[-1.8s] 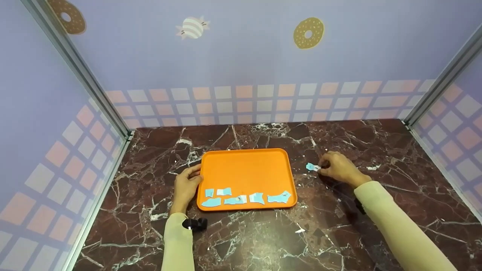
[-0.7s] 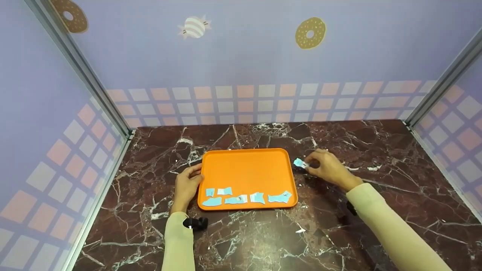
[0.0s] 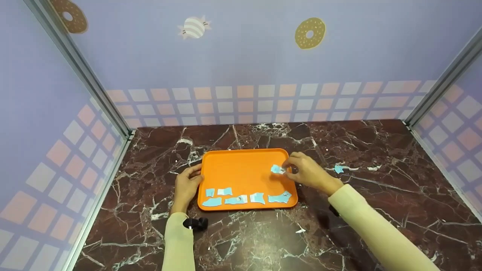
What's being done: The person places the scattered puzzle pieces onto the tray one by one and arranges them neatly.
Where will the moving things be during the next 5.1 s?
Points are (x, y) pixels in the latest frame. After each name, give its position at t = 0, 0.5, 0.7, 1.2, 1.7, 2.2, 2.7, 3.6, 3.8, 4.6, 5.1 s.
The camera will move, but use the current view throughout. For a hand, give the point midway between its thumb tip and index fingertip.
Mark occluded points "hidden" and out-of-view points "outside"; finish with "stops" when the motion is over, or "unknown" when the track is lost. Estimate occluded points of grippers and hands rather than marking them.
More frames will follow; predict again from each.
blue and white paper puzzle piece: (278, 170) (264, 176) (259, 178) (251, 183) (245, 188) stops
right hand: (282, 168) (267, 173) (263, 175) (254, 180) (247, 184) (246, 185) (251, 182) (280, 169) (288, 169) (317, 165) (332, 164)

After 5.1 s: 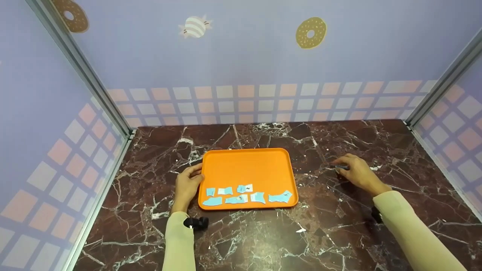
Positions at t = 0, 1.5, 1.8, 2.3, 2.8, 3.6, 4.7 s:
small light blue paper puzzle piece: (340, 168) (336, 171) (335, 170) (324, 168) (307, 168) (284, 171) (265, 182)
right hand: (332, 164) (337, 170) (335, 169) (323, 166) (308, 167) (283, 169) (265, 179)

